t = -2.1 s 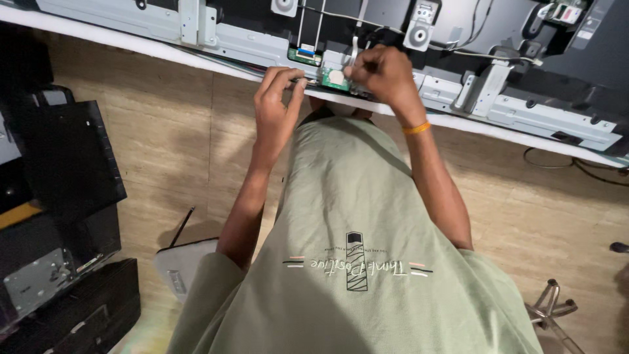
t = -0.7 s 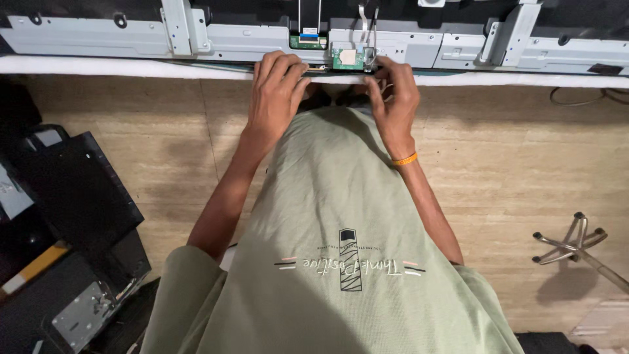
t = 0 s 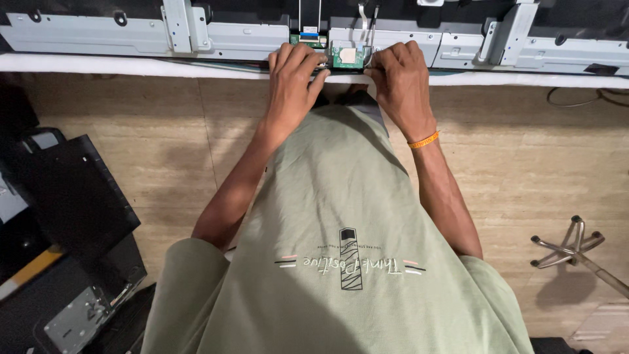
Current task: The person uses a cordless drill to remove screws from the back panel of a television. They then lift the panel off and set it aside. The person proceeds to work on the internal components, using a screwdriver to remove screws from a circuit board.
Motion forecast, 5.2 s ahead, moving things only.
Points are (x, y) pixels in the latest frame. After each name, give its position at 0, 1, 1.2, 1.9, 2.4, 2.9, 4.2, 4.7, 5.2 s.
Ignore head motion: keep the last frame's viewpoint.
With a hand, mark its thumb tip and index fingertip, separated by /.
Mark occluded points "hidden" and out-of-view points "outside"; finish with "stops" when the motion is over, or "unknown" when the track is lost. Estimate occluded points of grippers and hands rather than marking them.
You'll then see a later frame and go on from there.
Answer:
narrow sensor board with clear bracket: (322, 65) (325, 65) (324, 65) (323, 66) (324, 67) (334, 81) stops
left hand: (327, 73)/(324, 59) (328, 71)/(327, 58) (329, 72)/(326, 58) (318, 71)/(314, 63) (321, 82)/(320, 66) (329, 94)/(322, 87) (335, 71)/(331, 60) stops

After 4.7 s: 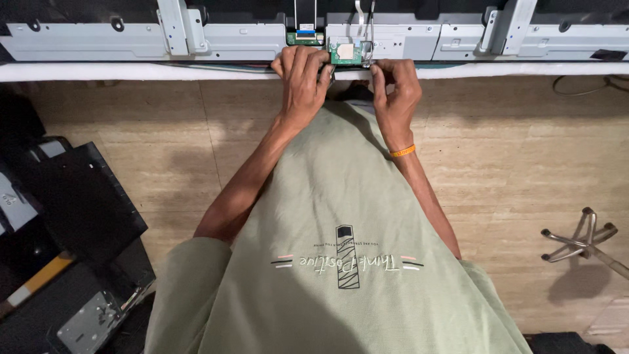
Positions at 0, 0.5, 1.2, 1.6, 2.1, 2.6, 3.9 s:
left hand: (334, 65)/(329, 53) (335, 65)/(329, 54) (332, 65)/(328, 53) (331, 66)/(327, 54) (330, 68)/(326, 58) (333, 66)/(328, 55) (314, 67)/(302, 51)
right hand: (375, 66)/(379, 66) (364, 70)/(370, 58) (367, 66)/(371, 62) (370, 61)/(373, 59) (396, 83)/(392, 73) (389, 90)/(380, 78) (362, 88)/(367, 75)

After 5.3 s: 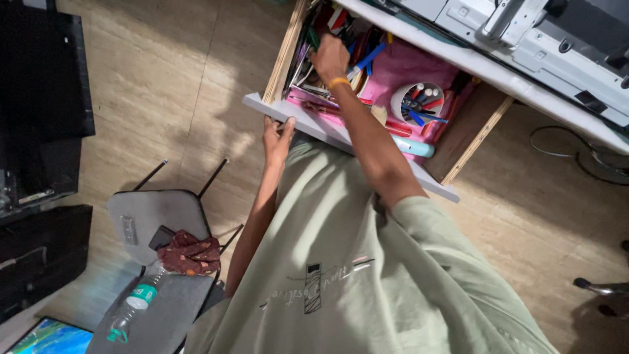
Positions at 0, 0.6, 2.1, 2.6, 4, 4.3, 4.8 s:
green-handled screwdriver: (313, 37) (468, 62) (449, 56) outside (353, 40) (360, 28) (348, 56)
wooden tool drawer: (378, 103) (387, 85) hidden hidden hidden hidden hidden
narrow sensor board with clear bracket: (323, 4) (323, 4) (326, 18) stops
left hand: (299, 103)/(276, 89) (318, 63)/(307, 72) (320, 28)/(312, 16) (311, 5)/(303, 2) outside/(301, 1) stops
right hand: (302, 39)/(317, 26) (466, 57)/(515, 56) (446, 57)/(494, 51) outside (347, 46)/(354, 30) (353, 32)/(367, 13) (344, 60)/(346, 51)

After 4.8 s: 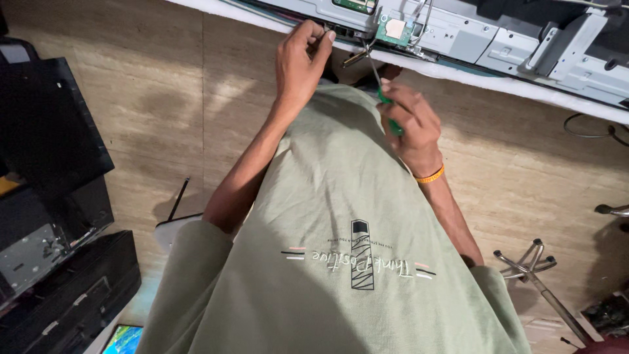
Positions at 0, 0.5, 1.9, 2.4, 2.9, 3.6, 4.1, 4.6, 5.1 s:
green-handled screwdriver: (387, 104) (413, 94) (440, 77) (468, 34) (458, 52) outside outside outside outside
narrow sensor board with clear bracket: (356, 58) (356, 58) (379, 53) hidden hidden hidden outside stops
left hand: (332, 31)/(320, 40) (329, 32)/(316, 44) (372, 55)/(368, 42) outside (322, 31)/(327, 28) (336, 34)/(340, 36) (392, 20)/(391, 24) (501, 60)/(498, 58) (549, 110)/(545, 104)
right hand: (381, 104)/(388, 105) (404, 97)/(419, 97) (416, 60)/(426, 50) outside/(473, 5) (433, 31)/(444, 3) outside outside outside outside

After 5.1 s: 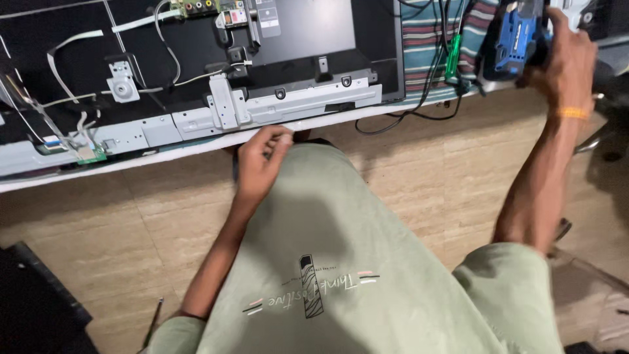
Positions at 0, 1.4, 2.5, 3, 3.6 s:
blue and black cordless drill: (518, 39) (468, 150) (475, 102) (371, 104) (363, 96)
left hand: (286, 137)/(288, 132) (382, 89)/(393, 92) (338, 81)/(350, 84) (281, 96)/(294, 91) (288, 93)/(297, 83)
right hand: (526, 74)/(549, 17) (448, 172)/(468, 138) (470, 142)/(454, 85) (371, 137)/(360, 77) (367, 129)/(354, 75)

